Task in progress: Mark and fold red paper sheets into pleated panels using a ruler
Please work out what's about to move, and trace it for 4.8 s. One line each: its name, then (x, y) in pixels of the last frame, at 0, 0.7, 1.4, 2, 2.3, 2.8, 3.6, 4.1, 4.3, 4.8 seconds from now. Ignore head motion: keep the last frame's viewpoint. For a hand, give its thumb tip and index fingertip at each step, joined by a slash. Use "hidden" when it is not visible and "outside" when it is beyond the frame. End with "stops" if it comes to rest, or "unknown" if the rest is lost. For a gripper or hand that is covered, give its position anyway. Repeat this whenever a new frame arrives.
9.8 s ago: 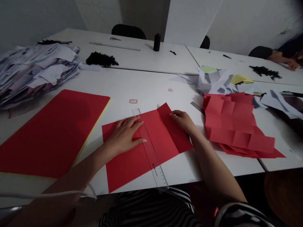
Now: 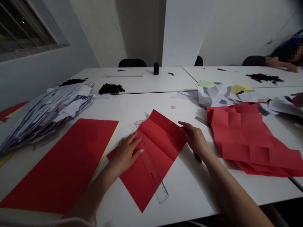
creased red paper sheet: (150, 152) (157, 157) (165, 153) (166, 152) (167, 152) (167, 150) (165, 158) (164, 159) (163, 156) (164, 157)
clear plastic ruler: (148, 161) (152, 165) (151, 168) (157, 175) (156, 174) (157, 170) (157, 174) (157, 171) stops
left hand: (141, 149)/(141, 139) (145, 152)/(145, 142) (143, 158)/(142, 145) (150, 162)/(146, 148) (151, 161)/(146, 147) (153, 159)/(148, 145) (150, 162)/(149, 147) stops
right hand: (182, 130)/(178, 123) (186, 135)/(180, 127) (192, 129)/(190, 126) (193, 129)/(189, 126) (193, 129)/(189, 126) (193, 129)/(189, 128) (194, 130)/(187, 129) (184, 148)/(175, 140) (184, 148)/(174, 141) (184, 148)/(175, 144)

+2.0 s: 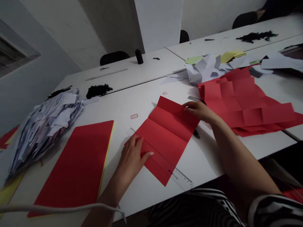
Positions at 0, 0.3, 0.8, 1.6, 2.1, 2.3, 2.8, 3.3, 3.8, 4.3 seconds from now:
creased red paper sheet: (164, 138) (165, 138) (164, 136) (163, 143) (162, 145) (161, 142) (162, 142) (162, 143) stops
right hand: (185, 110)/(182, 108) (185, 110)/(181, 108) (185, 110)/(182, 110) (185, 110)/(179, 111) (179, 130)/(170, 125) (179, 130)/(169, 126) (180, 130)/(170, 129) (179, 130)/(169, 128) stops

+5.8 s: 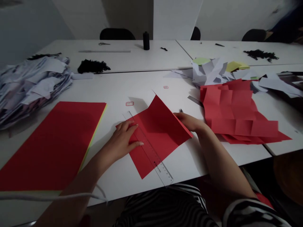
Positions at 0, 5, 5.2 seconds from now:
creased red paper sheet: (154, 136) (137, 141) (147, 134)
right hand: (173, 126)/(163, 121) (165, 166)/(169, 139) (173, 140)/(172, 125)

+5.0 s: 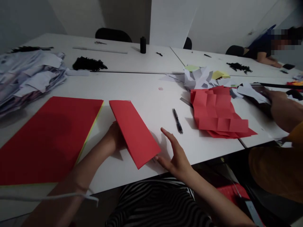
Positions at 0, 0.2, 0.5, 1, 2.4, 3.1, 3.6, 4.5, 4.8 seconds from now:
creased red paper sheet: (135, 134) (144, 128) (148, 121) (145, 119) (145, 118) (146, 125) (146, 139) (145, 141) (146, 137)
clear plastic ruler: hidden hidden (132, 142) (119, 146) (102, 148) (100, 147) (136, 143) (146, 143) (148, 139)
right hand: (159, 155)/(163, 132) (167, 133)/(166, 120) (170, 111)/(168, 108) (169, 103)/(166, 103) (174, 99)/(166, 103) (172, 100)/(166, 104) (160, 109)/(161, 101) (150, 121)/(149, 111) (152, 121)/(151, 111)

